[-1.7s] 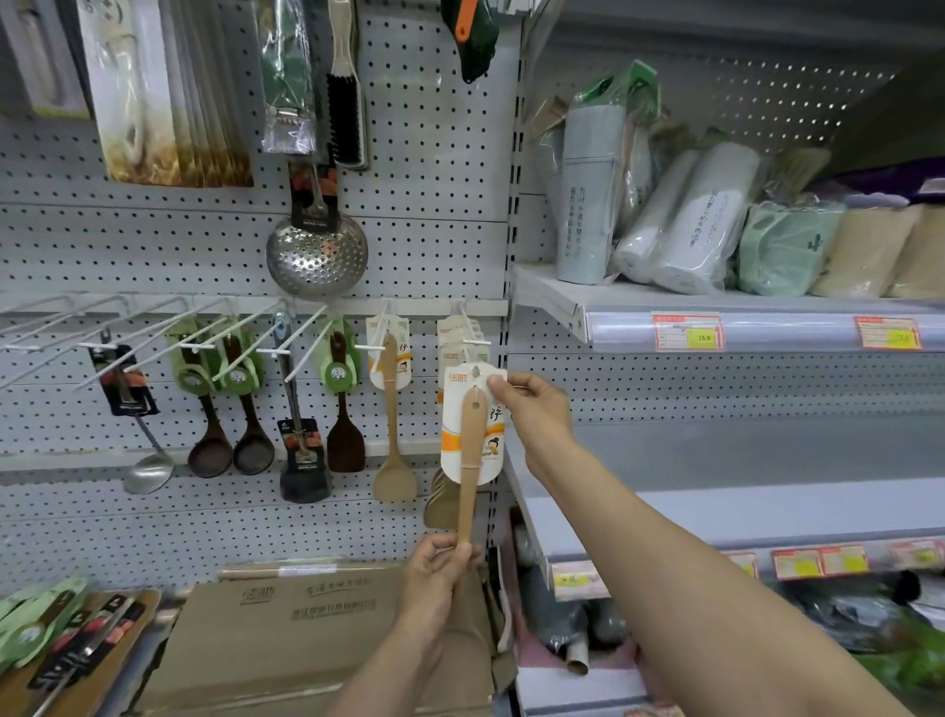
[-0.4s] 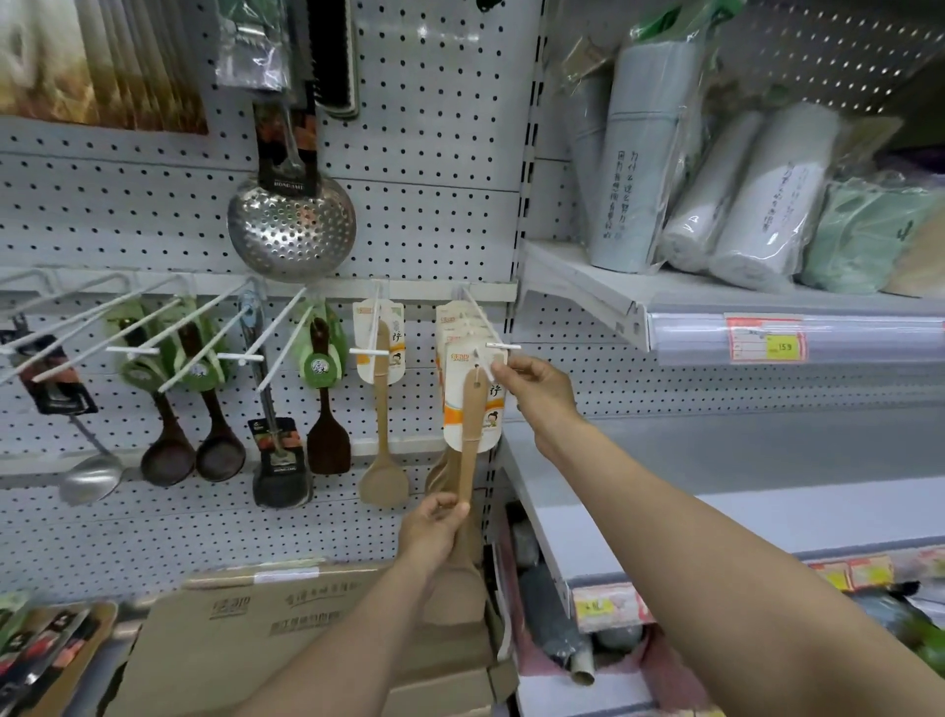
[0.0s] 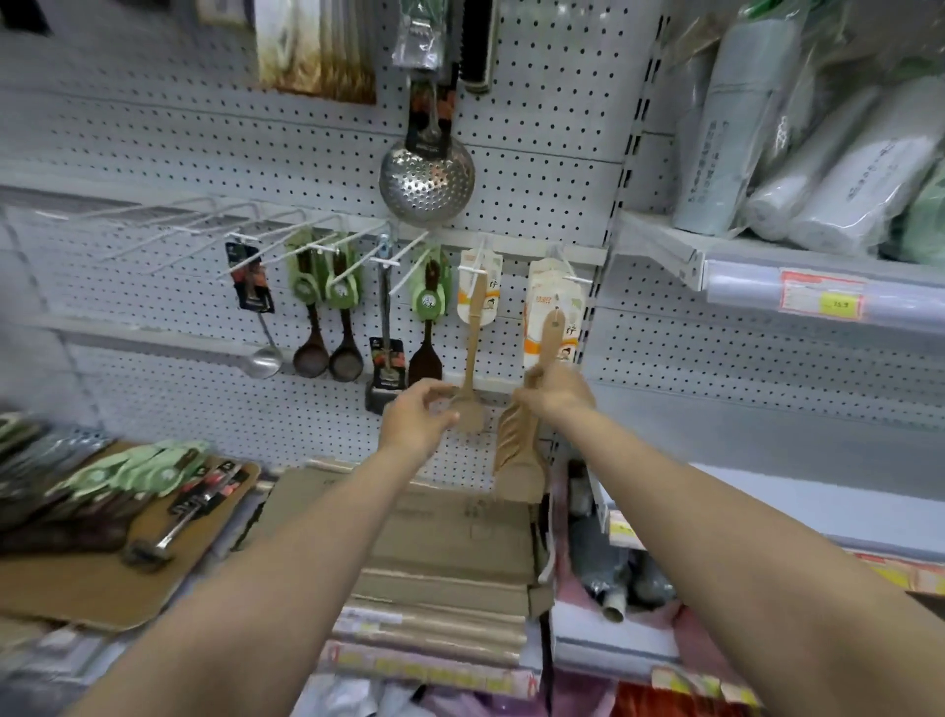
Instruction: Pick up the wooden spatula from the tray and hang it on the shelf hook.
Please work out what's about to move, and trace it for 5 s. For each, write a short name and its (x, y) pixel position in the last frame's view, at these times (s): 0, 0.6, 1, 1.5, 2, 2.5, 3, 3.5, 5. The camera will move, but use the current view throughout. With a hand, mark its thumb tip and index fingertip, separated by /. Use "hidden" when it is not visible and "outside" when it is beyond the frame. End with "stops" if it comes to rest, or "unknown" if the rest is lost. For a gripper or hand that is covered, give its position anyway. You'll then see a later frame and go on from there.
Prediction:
left hand: (461, 417)/(450, 390) (27, 362)/outside outside outside outside outside outside outside outside
right hand: (509, 390)/(522, 381) (82, 339)/(122, 299) outside outside outside outside outside outside outside

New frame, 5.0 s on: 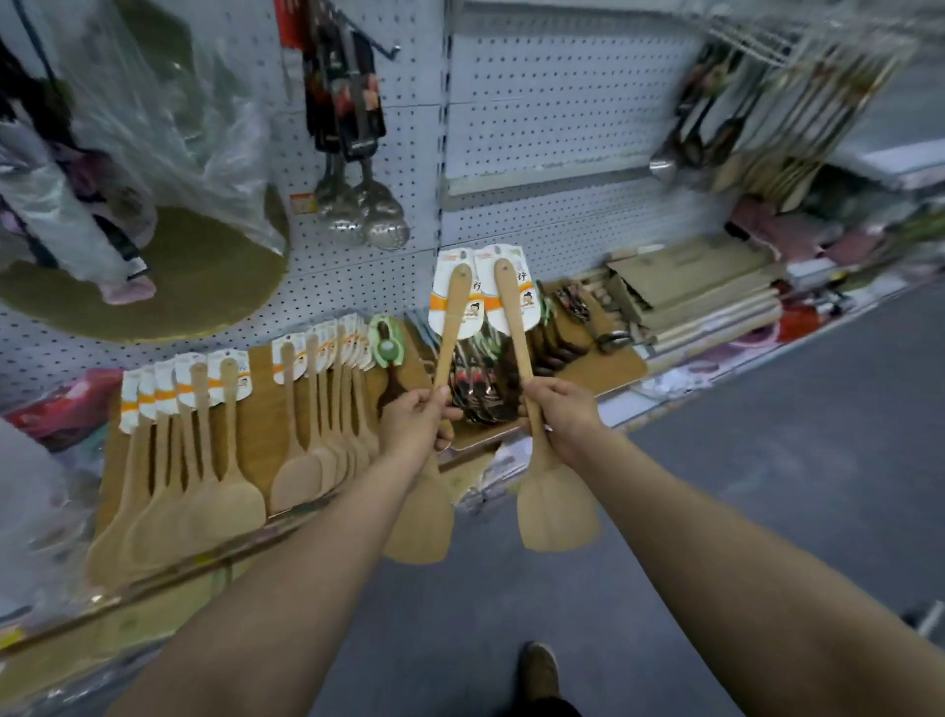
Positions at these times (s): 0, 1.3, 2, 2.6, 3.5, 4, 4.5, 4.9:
wooden spatula with white card: (529, 399) outside outside (930, 158) outside (921, 146) (885, 125) (872, 121)
wooden spatula with white card: (439, 402) outside (944, 145) (941, 149) outside (925, 144) (889, 123) (877, 120)
left hand: (441, 390)/(447, 402) outside/(942, 191) (933, 154)/(929, 153) (925, 156)/(923, 155) (921, 156)/(918, 155) (898, 159)/(896, 159) (857, 147)/(853, 148) (842, 146)/(840, 145)
right hand: (523, 386)/(519, 393) outside outside (921, 147)/(909, 157) outside (941, 69)/(935, 72) (915, 58)/(910, 63) (904, 57)/(903, 59)

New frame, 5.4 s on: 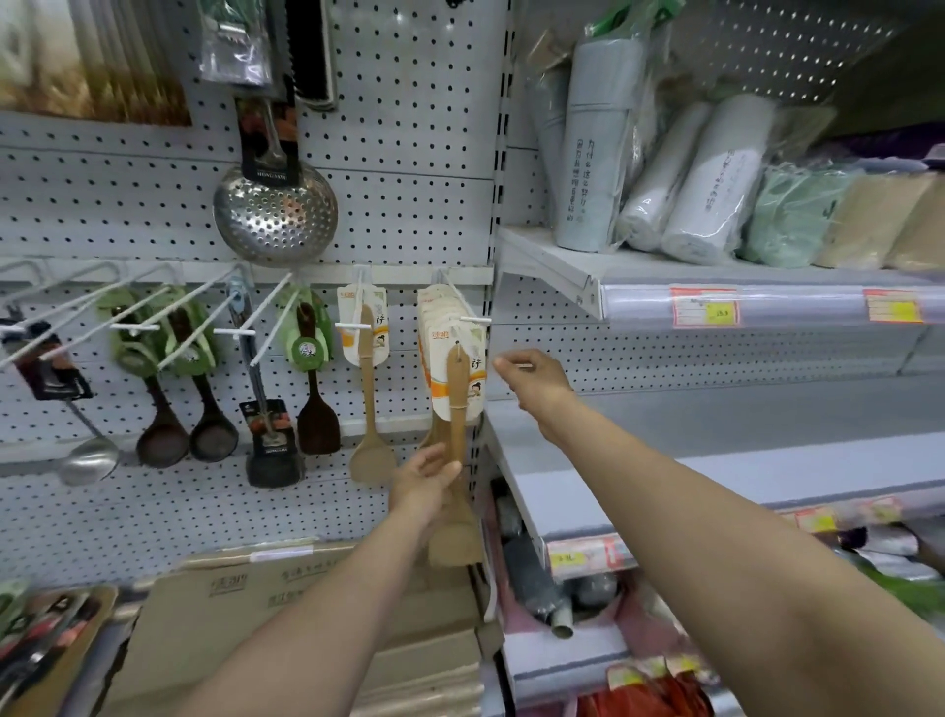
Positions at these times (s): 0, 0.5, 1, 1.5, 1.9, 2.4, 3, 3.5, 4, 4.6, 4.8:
wooden spatula with white card: (456, 444) (434, 436) (434, 436) hidden hidden hidden hidden hidden hidden hidden hidden
left hand: (457, 466)/(448, 448) (256, 475)/(226, 450) outside unknown
right hand: (496, 357)/(500, 360) (325, 447)/(343, 400) outside unknown

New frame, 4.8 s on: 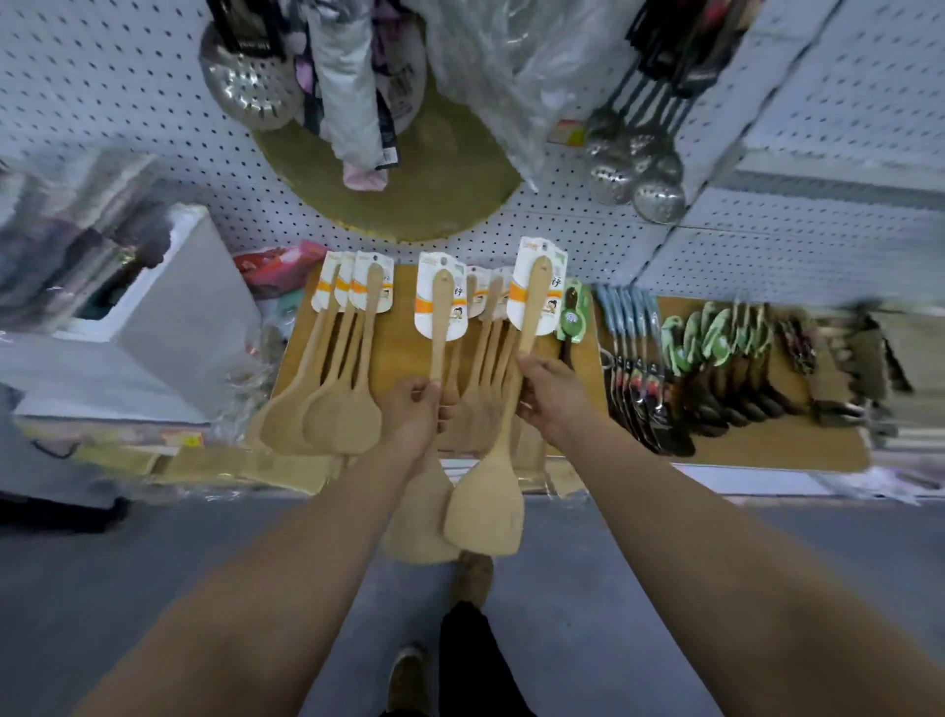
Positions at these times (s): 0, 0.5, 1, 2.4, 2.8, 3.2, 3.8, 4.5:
wooden spatula with white card: (512, 396) (909, 490) outside outside outside outside outside outside
wooden spatula with white card: (434, 402) (775, 450) outside outside outside outside outside outside
left hand: (431, 382)/(444, 394) (783, 436)/(784, 441) outside outside outside outside outside outside
right hand: (518, 358)/(512, 364) (920, 453)/(913, 464) outside outside outside outside outside outside

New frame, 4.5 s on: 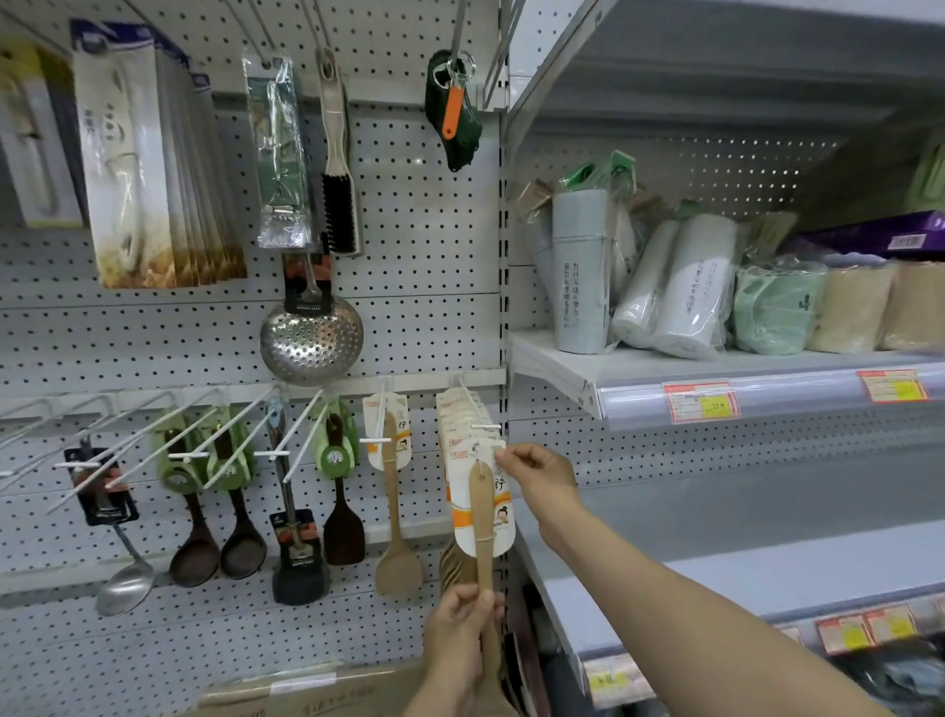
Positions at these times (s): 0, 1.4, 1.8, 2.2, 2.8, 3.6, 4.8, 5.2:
wooden spatula with white card: (486, 591) (469, 552) (469, 552) hidden hidden hidden hidden hidden
left hand: (490, 601)/(490, 601) (340, 605)/(321, 574) outside unknown
right hand: (499, 453)/(498, 458) (412, 566)/(425, 570) outside outside unknown

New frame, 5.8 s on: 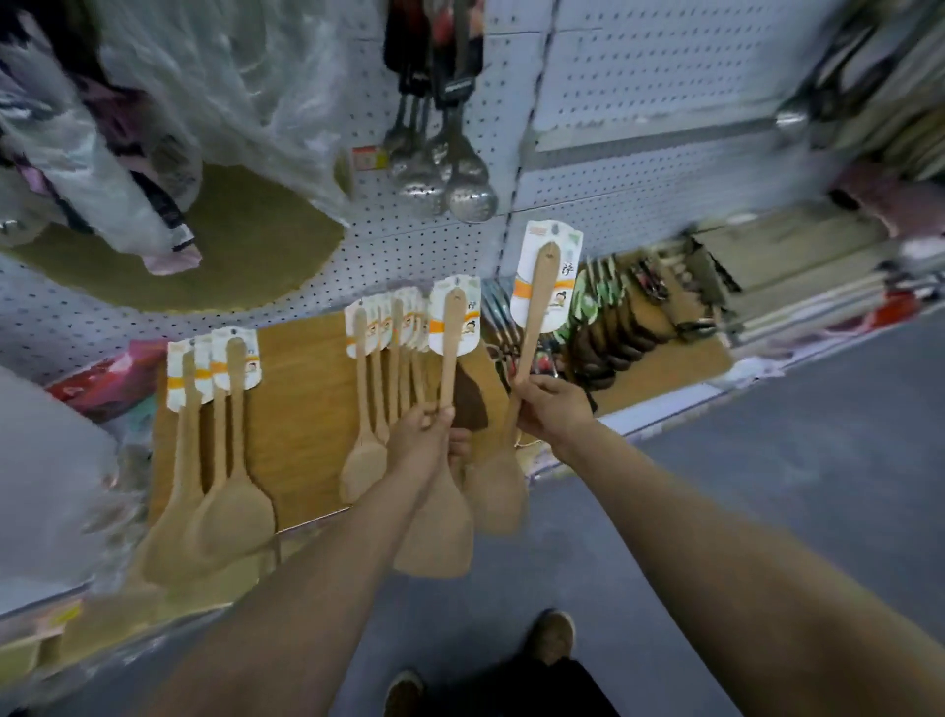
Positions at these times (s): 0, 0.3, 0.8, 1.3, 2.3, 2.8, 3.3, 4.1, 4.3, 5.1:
wooden spatula with white card: (446, 421) (662, 365) outside outside outside outside outside outside outside outside
wooden spatula with white card: (520, 384) (726, 346) outside outside outside outside outside outside outside hidden
left hand: (447, 409)/(451, 411) (662, 365)/(664, 367) outside outside outside outside outside outside outside outside
right hand: (515, 386)/(511, 392) (744, 344)/(741, 343) outside outside outside outside outside outside outside outside

